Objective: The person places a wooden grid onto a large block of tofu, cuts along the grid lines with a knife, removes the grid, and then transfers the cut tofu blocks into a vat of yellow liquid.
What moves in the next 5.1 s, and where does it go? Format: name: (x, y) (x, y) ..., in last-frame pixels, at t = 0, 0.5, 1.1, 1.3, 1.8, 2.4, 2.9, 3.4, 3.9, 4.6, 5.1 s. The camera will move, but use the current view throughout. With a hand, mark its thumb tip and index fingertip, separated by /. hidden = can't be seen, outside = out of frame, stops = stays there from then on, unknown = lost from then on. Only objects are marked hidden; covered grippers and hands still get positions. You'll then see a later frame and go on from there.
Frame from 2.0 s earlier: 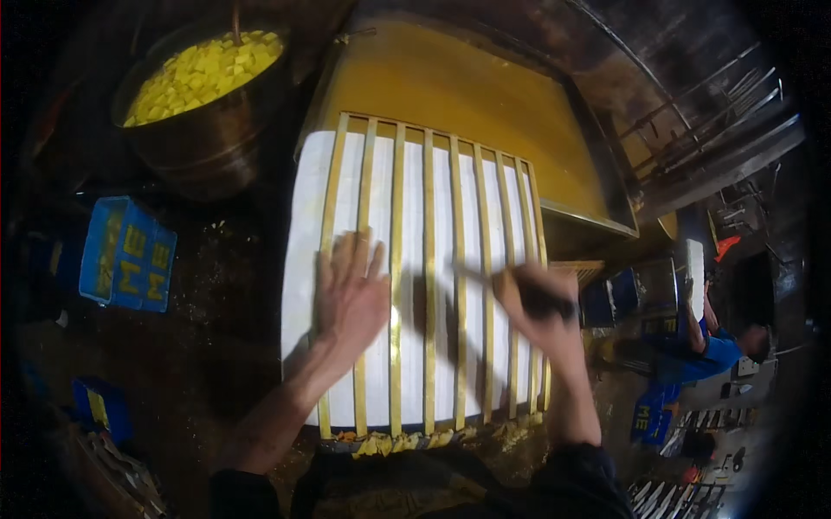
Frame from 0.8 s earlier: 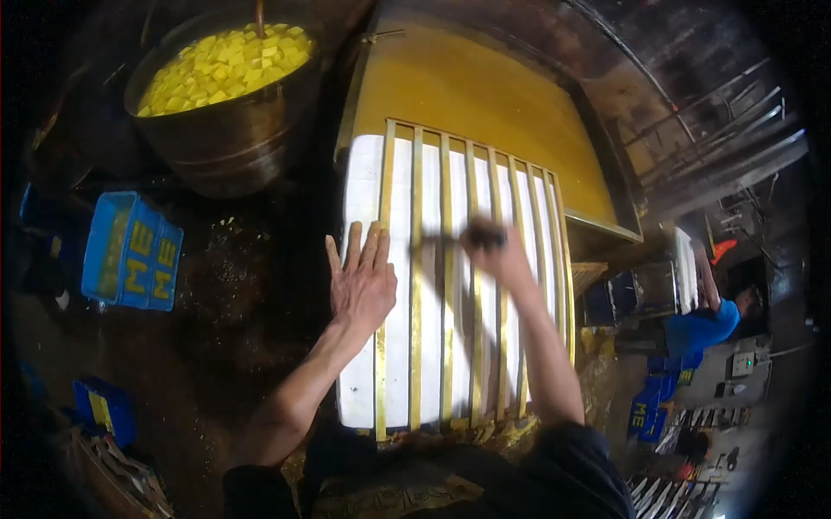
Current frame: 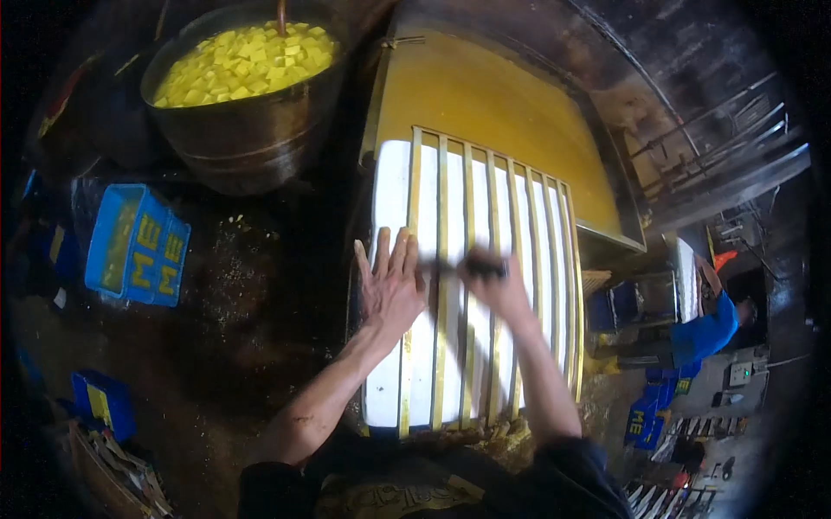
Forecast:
black-handled knife: (465, 267) (457, 134) (435, 423) (457, 431) (528, 159) (519, 455) (356, 387) (499, 379) (653, 340) (598, 201) (575, 176)
slatted wooden cutting grid: (491, 275) (498, 276) (498, 316) (498, 316) (490, 293) (413, 504) (343, 382) (354, 393) (354, 393) hidden hidden
slatted wooden cutting grid: hidden hidden hidden hidden hidden hidden (488, 389) (549, 377) (614, 359) (535, 267) (529, 247)
left hand: (418, 273)/(410, 239) (428, 275)/(424, 242) (383, 406)/(352, 363) (368, 423)/(338, 390) (461, 453)/(457, 446) (316, 480)/(305, 470) outside outside (563, 420)/(554, 413) (516, 378)/(493, 383) (508, 383)/(495, 396)
right hand: (462, 271)/(465, 269) (443, 132)/(449, 129) (431, 420)/(436, 421) (439, 433)/(447, 426) (517, 174)/(519, 165) (509, 480)/(510, 456) (352, 396)/(358, 389) (491, 378)/(503, 371) (662, 320)/(650, 324) (595, 216)/(587, 200) (575, 191)/(570, 189)

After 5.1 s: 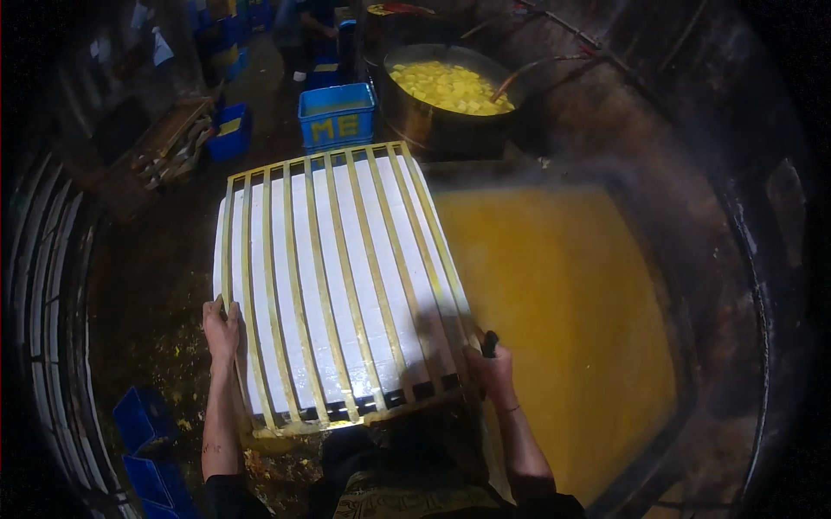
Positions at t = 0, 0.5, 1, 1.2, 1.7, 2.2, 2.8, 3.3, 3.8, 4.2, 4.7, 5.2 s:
black-handled knife: (488, 345) (474, 347) (481, 348) (489, 342) (491, 340) (534, 346) (423, 214) (419, 195) (455, 260) (388, 146) (393, 225) (407, 317)
slatted wooden cutting grid: (344, 279) (341, 277) (342, 275) (332, 282) (315, 283) (323, 280) (316, 278) (325, 282) (324, 276) (325, 265) (313, 272) (317, 270)
left hand: (232, 305)/(223, 296) (226, 297)/(217, 289) (232, 382)/(218, 378) (251, 415)/(246, 414) (250, 418)/(251, 413) (243, 425)/(229, 419) (345, 293)/(329, 267) (336, 306)/(312, 265) stops
right hand: (467, 350)/(469, 350) (455, 351)/(464, 332) (460, 350)/(465, 347) (468, 351)/(471, 351) (466, 347)/(494, 323) (534, 321)/(529, 316) (418, 214)/(417, 213) (411, 199)/(420, 200) (449, 253)/(453, 259) (375, 152)/(382, 151) (379, 235)/(383, 238) (402, 296)/(404, 297)

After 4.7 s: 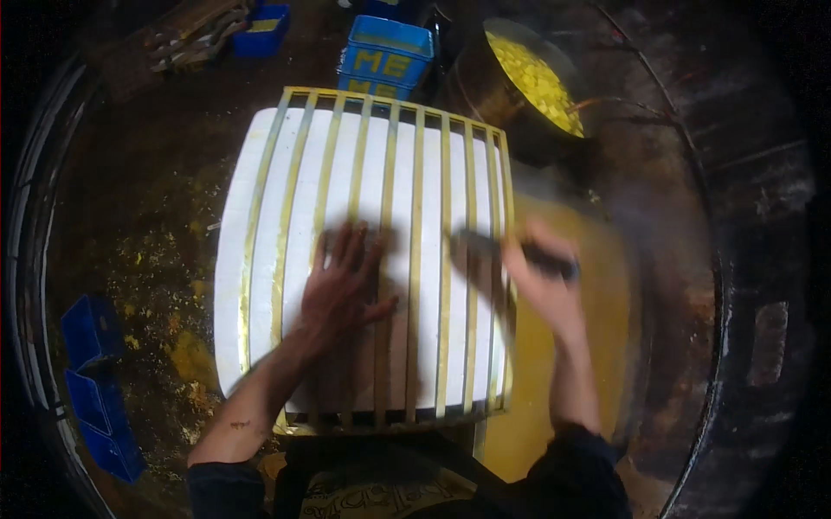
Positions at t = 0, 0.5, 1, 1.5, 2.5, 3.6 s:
black-handled knife: (517, 252) (481, 341) (463, 118) (464, 341) (404, 106) (324, 200)
slatted wooden cutting grid: (384, 253) (387, 252) (390, 246) (368, 251) (353, 250) (306, 240)
left hand: (396, 301)/(379, 240) (400, 299)/(384, 241) (413, 304)/(399, 249) (375, 271)/(368, 236) (278, 237)/(275, 201) (276, 234)/(271, 200)
right hand: (497, 255)/(499, 259) (480, 317)/(484, 319) (452, 117)/(461, 120) (434, 332)/(439, 334) (387, 111)/(396, 112) (310, 203)/(324, 210)

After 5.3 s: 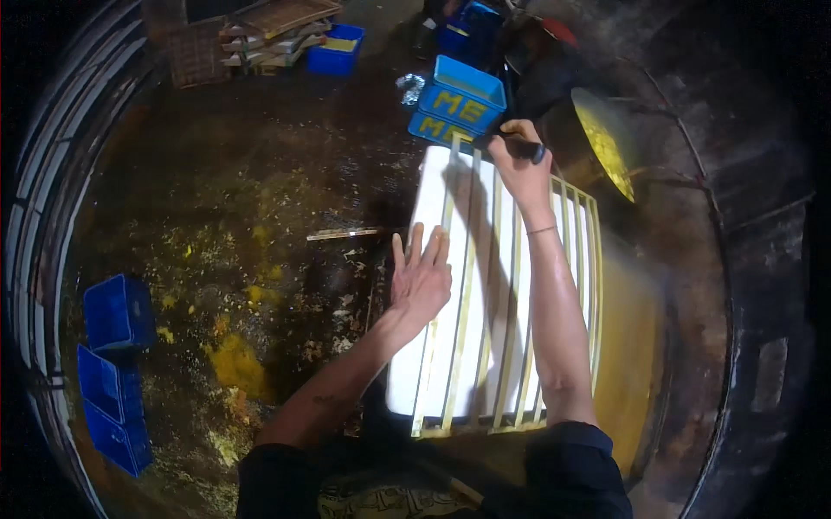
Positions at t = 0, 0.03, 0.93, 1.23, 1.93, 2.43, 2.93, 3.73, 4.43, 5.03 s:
black-handled knife: (509, 147) (506, 148) (436, 449) (434, 464) hidden hidden hidden hidden hidden hidden
slatted wooden cutting grid: (513, 285) (509, 288) (519, 338) (519, 338) (537, 323) (525, 391) (390, 479) (369, 399) stops
large white tofu slab: (496, 285) (496, 285) (496, 285) (496, 285) (496, 285) (496, 285) (496, 285) (496, 285) (500, 305) (575, 331)
small white tofu cube: hidden hidden hidden hidden hidden hidden hidden (392, 405) (417, 418) (540, 439)
left hand: (449, 271)/(444, 239) (447, 270)/(441, 238) (375, 394)/(354, 330) (432, 374)/(443, 319) (493, 179)/(496, 154) (550, 235)/(545, 241) (316, 449)/(345, 447) (334, 235)/(350, 228) (440, 169)/(448, 186) (549, 210)/(558, 227)
right hand: (490, 144)/(497, 142) (490, 143)/(497, 141) (422, 448)/(429, 444) (424, 455)/(428, 451) (460, 444)/(452, 432) (378, 495)/(371, 492) (357, 458)/(370, 461) (394, 406)/(401, 419) (386, 419)/(400, 413) (509, 443)/(522, 432)

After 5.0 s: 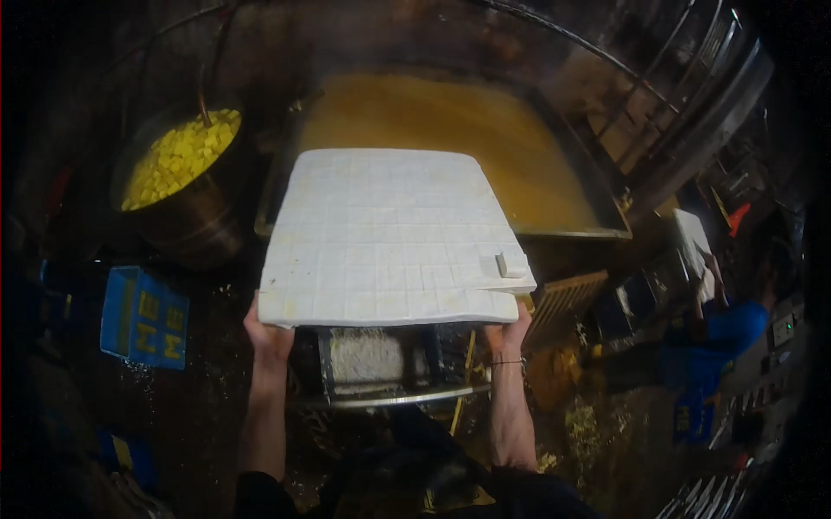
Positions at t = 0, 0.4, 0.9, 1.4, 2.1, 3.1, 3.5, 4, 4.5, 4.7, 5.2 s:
large white tofu slab: (392, 236) (409, 200) (441, 193) (448, 170) hidden hidden hidden hidden hidden hidden hidden
square wooden board: (390, 326) (410, 262) (440, 221) (446, 170) (365, 127) (435, 318) (434, 359) outside hidden hidden hidden
small white tofu cube: (512, 265) (506, 215) (517, 190) (468, 130) hidden hidden hidden hidden hidden hidden hidden
left hand: (257, 294)/(274, 278) (289, 231)/(301, 222) (306, 263)/(283, 245) (298, 309)/(283, 292) (290, 306)/(277, 293) (369, 345)/(421, 319) (401, 453)/(403, 443) outside unknown
right hand: (516, 299)/(503, 284) (512, 239)/(507, 229) (520, 195)/(512, 188) (459, 128)/(463, 125) (345, 146)/(352, 121) (471, 454)/(438, 443) (543, 322)/(549, 315) (426, 511)/(421, 482) unknown

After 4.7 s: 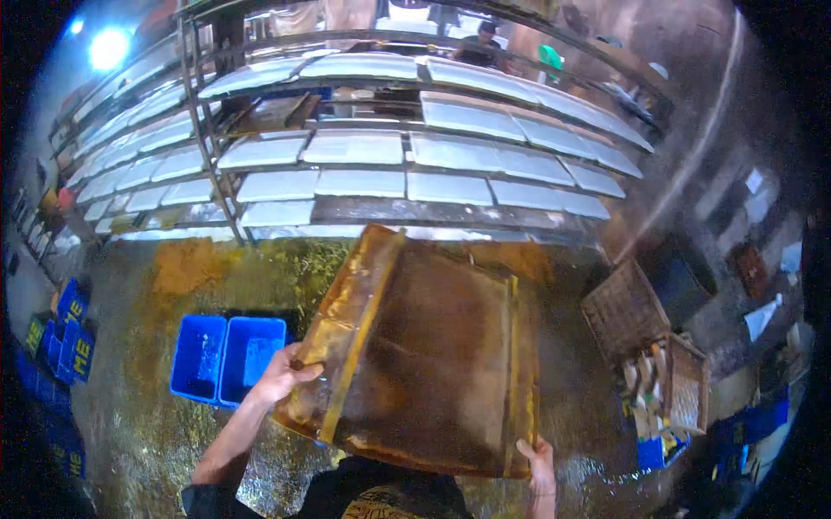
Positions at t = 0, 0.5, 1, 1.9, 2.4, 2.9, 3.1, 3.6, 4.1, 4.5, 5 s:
square wooden board: (415, 357) (337, 227) (272, 160) (253, 122) (253, 122) (253, 122) hidden hidden hidden hidden hidden
large white tofu slab: (253, 77) (253, 77) (253, 77) (253, 77) (253, 77) (248, 83) (244, 85) (261, 83) (306, 208) (470, 357) outside
left hand: (321, 380)/(320, 358) (261, 303)/(255, 296) (206, 215)/(205, 213) (212, 96)/(205, 95) (217, 96)/(219, 94) (224, 82)/(223, 79) (225, 78)/(222, 77) (196, 124)/(185, 138) (330, 271)/(315, 303) (570, 368)/(564, 406) (676, 484)/(671, 493)
right hand: (517, 450)/(518, 444) (443, 245)/(439, 243) (332, 160)/(335, 163) (287, 95)/(289, 95) (284, 70)/(292, 70) (301, 63)/(303, 71) (297, 65)/(298, 73) (286, 71)/(285, 82) (255, 173)/(255, 190) (314, 355)/(314, 366) outside

